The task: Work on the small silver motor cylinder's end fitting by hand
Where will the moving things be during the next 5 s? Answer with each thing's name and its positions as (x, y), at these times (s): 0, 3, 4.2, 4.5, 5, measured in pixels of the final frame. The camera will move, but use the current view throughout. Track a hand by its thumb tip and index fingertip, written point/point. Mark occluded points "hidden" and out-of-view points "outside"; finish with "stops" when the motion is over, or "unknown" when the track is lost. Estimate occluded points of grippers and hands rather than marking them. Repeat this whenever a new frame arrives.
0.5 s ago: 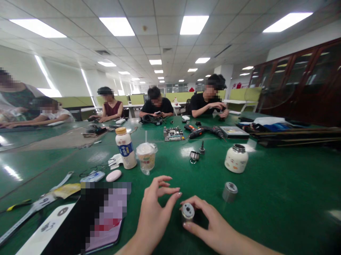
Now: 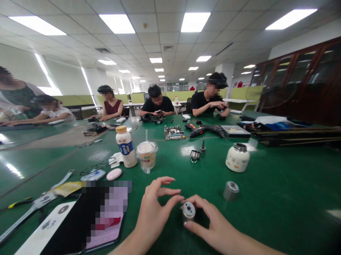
left hand: (179, 195)/(173, 182) (188, 207)/(183, 191) (191, 225)/(191, 204) stops

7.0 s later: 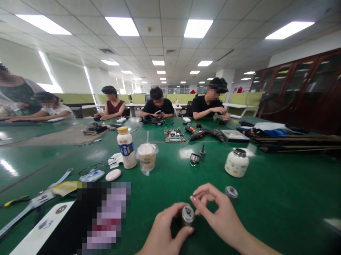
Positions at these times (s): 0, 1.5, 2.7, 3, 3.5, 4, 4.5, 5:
left hand: (190, 229)/(191, 209) (194, 230)/(193, 210) (193, 230)/(193, 209) (193, 231)/(193, 211) (193, 230)/(192, 209) (193, 230)/(192, 210) (193, 229)/(193, 209) (188, 216)/(191, 207)
right hand: (192, 199)/(193, 198) (190, 206)/(196, 202) (190, 209)/(192, 209) (190, 203)/(193, 202) (195, 198)/(200, 197) (196, 203)/(199, 201) (189, 209)/(192, 208) (190, 232)/(185, 209)

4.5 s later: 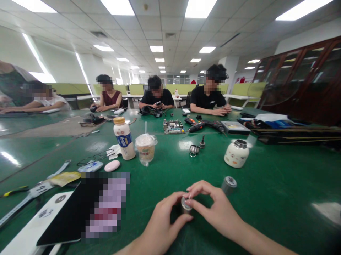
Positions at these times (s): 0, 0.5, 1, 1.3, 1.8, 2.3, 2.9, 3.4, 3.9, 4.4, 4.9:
left hand: (191, 216)/(192, 198) (186, 205)/(189, 197) (172, 194)/(175, 191) (186, 198)/(191, 195) (188, 203)/(188, 180) (173, 195)/(172, 179) (187, 202)/(186, 181) (187, 199)/(185, 176) (170, 192)/(169, 175) (184, 202)/(188, 176) (179, 190)/(176, 171)
right hand: (188, 198)/(191, 197) (188, 219)/(184, 198) (185, 217)/(182, 202) (186, 217)/(183, 204) (185, 215)/(183, 203) (185, 217)/(183, 203) (186, 216)/(183, 205) (186, 216)/(183, 205) (186, 217)/(183, 202) stops

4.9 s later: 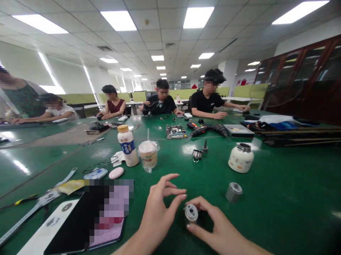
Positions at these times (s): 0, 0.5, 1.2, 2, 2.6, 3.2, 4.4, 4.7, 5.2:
left hand: (183, 197)/(179, 178) (185, 201)/(180, 179) (190, 205)/(187, 178) (192, 209)/(189, 187) (183, 199)/(181, 183) (174, 202)/(174, 179) (188, 210)/(193, 188) (180, 196)/(179, 184) (185, 202)/(184, 187)

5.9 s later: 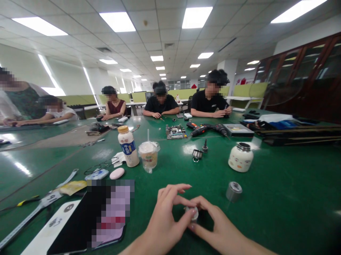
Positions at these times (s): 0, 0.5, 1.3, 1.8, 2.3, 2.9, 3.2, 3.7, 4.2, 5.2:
small silver motor cylinder: (192, 215) (192, 213) (193, 214) (192, 214) (192, 214) (193, 215) (192, 214) (192, 215) (197, 208) (197, 216)
left hand: (191, 209)/(192, 193) (173, 199)/(173, 184) (187, 209)/(191, 186) (182, 197)/(181, 187) (177, 197)/(174, 188) (191, 208)/(193, 202) (190, 211)/(192, 190) (163, 187)/(158, 170) (174, 207)/(179, 193) (185, 207)/(188, 206)
right hand: (191, 225)/(188, 212) (191, 226)/(187, 210) (190, 225)/(187, 212) (191, 225)/(187, 210) (191, 226)/(187, 211) (191, 224)/(187, 212) (191, 225)/(188, 211) (192, 226)/(187, 210) (194, 215)/(195, 207) (196, 227)/(198, 216)

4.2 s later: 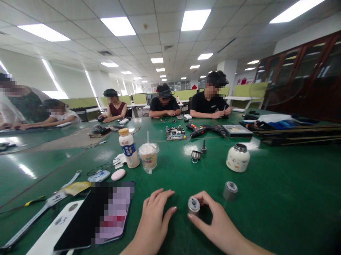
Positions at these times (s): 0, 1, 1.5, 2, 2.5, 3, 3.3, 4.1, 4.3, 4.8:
small silver motor cylinder: (193, 208) (193, 215) (195, 215) (194, 215) (193, 215) (194, 215) (195, 215) (191, 213) stops
left hand: (171, 207)/(176, 194) (182, 207)/(185, 205) (189, 205)/(192, 203) (188, 211)/(191, 188) (178, 201)/(178, 189) (192, 208)/(188, 191) (191, 210)/(191, 192) (188, 201)/(182, 187) (182, 197)/(179, 186) (182, 198)/(179, 185)
right hand: (191, 214)/(191, 206) (192, 225)/(194, 215) (193, 224)/(194, 215) (192, 225)/(194, 216) (193, 227)/(194, 215) (193, 226)/(194, 215) (192, 226)/(194, 215) (193, 226)/(193, 215) (194, 228)/(190, 213) (192, 228)/(189, 213)

